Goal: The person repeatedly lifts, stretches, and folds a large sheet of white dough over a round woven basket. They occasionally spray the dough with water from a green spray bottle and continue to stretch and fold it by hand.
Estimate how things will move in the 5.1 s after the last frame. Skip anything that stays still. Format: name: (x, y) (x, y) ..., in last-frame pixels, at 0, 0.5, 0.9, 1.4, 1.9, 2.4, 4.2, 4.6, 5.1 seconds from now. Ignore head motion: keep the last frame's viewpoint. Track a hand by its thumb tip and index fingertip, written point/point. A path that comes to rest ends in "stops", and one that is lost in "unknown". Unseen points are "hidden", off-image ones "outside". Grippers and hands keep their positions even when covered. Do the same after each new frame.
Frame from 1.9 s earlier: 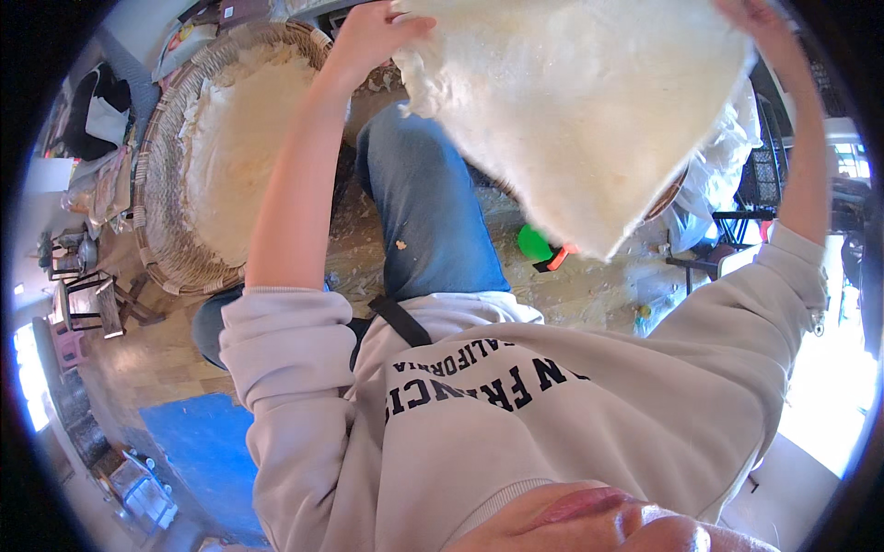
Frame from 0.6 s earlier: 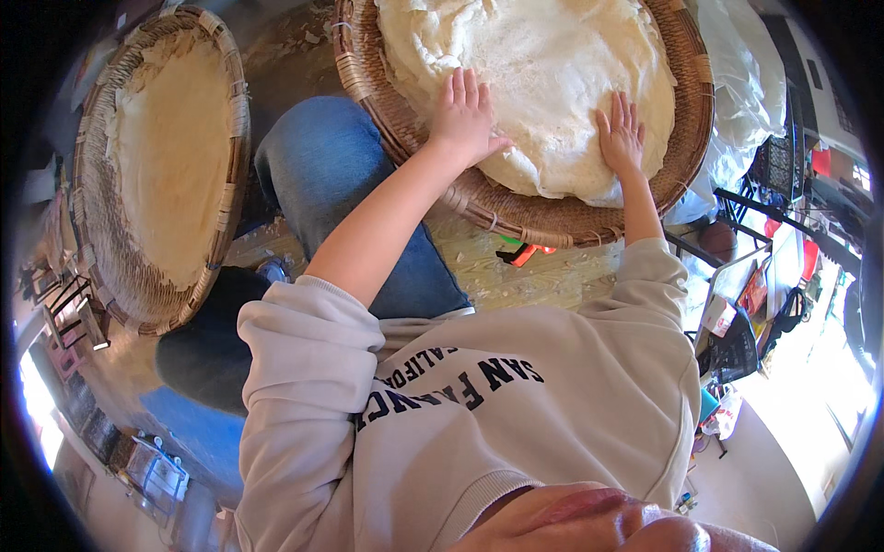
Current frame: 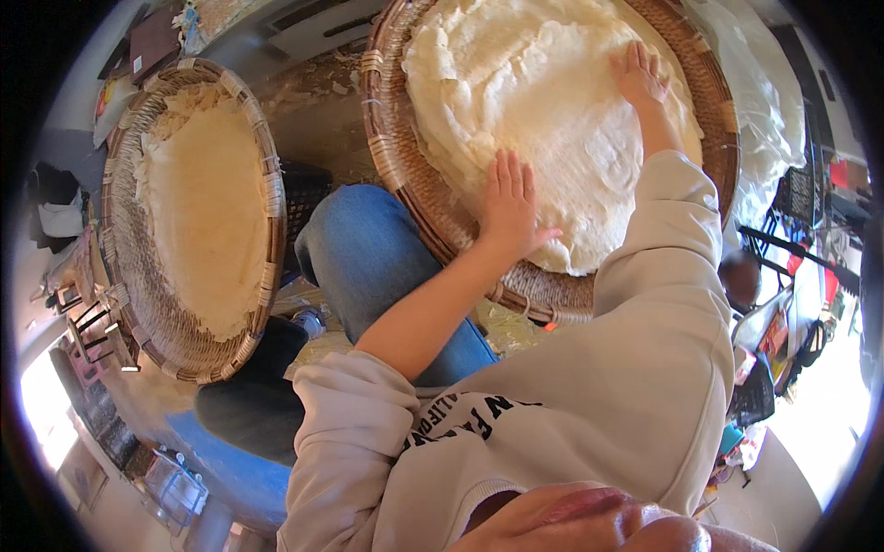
thin white dough sheet: (204, 210) (204, 210) (204, 210) (204, 210) (231, 228) (216, 229) (270, 189) outside (558, 121)
left hand: (556, 231)/(527, 164) (557, 235)/(529, 167) (566, 232)/(535, 167) (525, 256)/(521, 243) (282, 220)/(276, 216) (179, 226)/(179, 225) (118, 218)/(138, 169) outside (444, 82)/(428, 52)
right hand: (610, 58)/(633, 41) (589, 37)/(610, 25) (539, 30)/(566, 16) (517, 56)/(509, 35) (248, 173)/(254, 158) (270, 230)/(269, 218) unknown

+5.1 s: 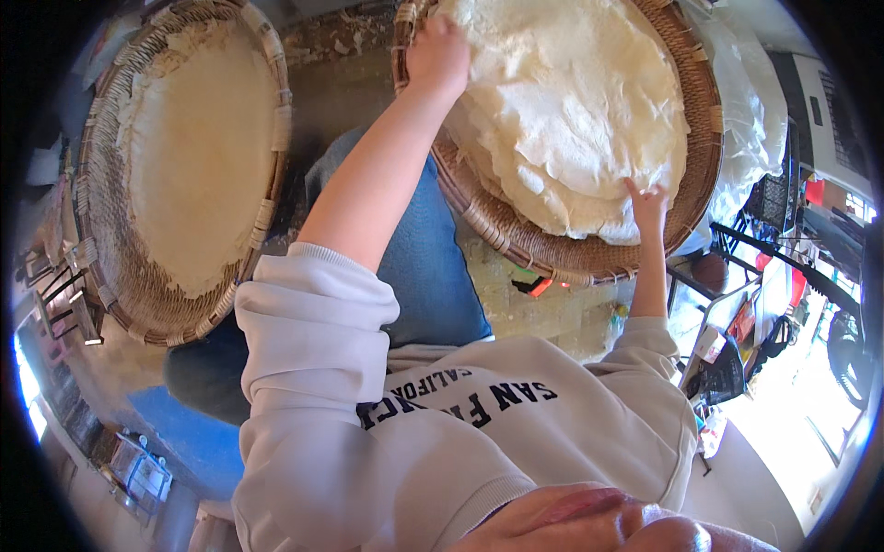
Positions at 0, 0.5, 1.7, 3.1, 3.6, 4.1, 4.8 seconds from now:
thin white dough sheet: (200, 155) (200, 155) (241, 175) hidden (86, 267) (539, 103) (636, 130)
left hand: (464, 46)/(454, 17) (454, 62)/(452, 49) (243, 188)/(245, 189) unknown
right hand: (629, 183)/(647, 182) (485, 125)/(493, 87) (266, 210)/(268, 205) (259, 191)/(243, 166) unknown

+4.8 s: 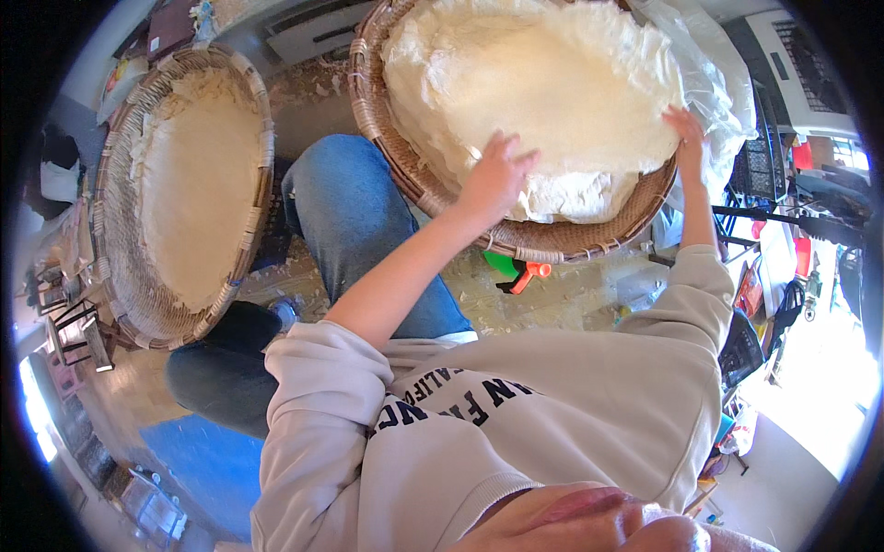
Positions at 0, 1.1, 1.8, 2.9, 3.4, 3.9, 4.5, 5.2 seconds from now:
thin white dough sheet: (550, 90) (468, 63) stops
thin white dough sheet: (200, 190) (200, 190) (200, 190) (194, 215) (201, 205) (214, 199) (199, 210) (201, 216)
left hand: (520, 174)/(539, 154) (516, 202)/(511, 147) (348, 92)/(352, 98) (226, 206)/(231, 214) (186, 236)/(191, 242) (212, 185)/(189, 178) (159, 218)/(158, 217) (169, 252)/(170, 250)
right hand: (679, 131)/(664, 114) (566, 56)/(586, 43) (481, 9)/outside (249, 195)/(240, 191) (256, 199)/(253, 198) (255, 190)/(245, 184) (250, 183)/(238, 178) (246, 190)/(232, 170)

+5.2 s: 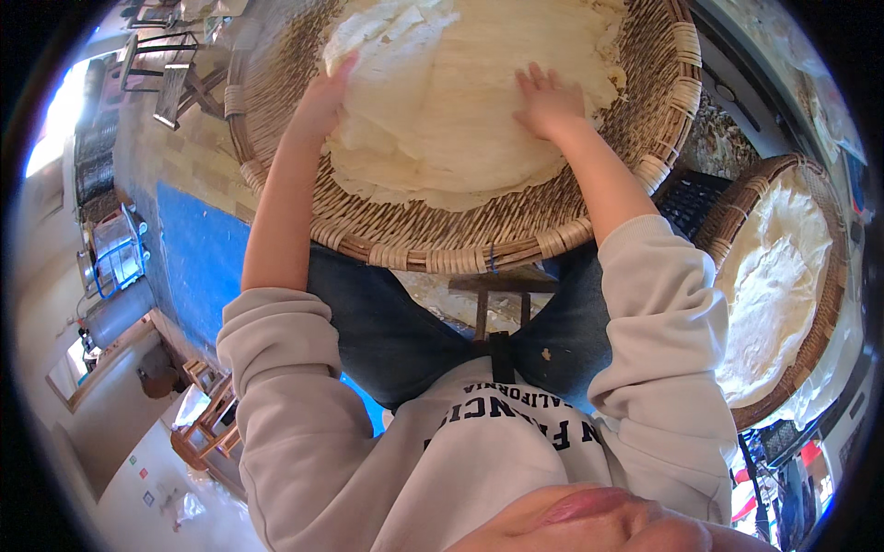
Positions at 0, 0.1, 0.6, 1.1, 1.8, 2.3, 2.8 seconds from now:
thin white dough sheet: (449, 86) (448, 86) (364, 74) (250, 79) (190, 131) (132, 450) (772, 446)
left hand: (358, 77)/(356, 72) (368, 82)/(365, 77) (233, 86)/(211, 86) (87, 97)/(84, 95) (80, 220)/(73, 206) (153, 261)/(91, 224) unknown

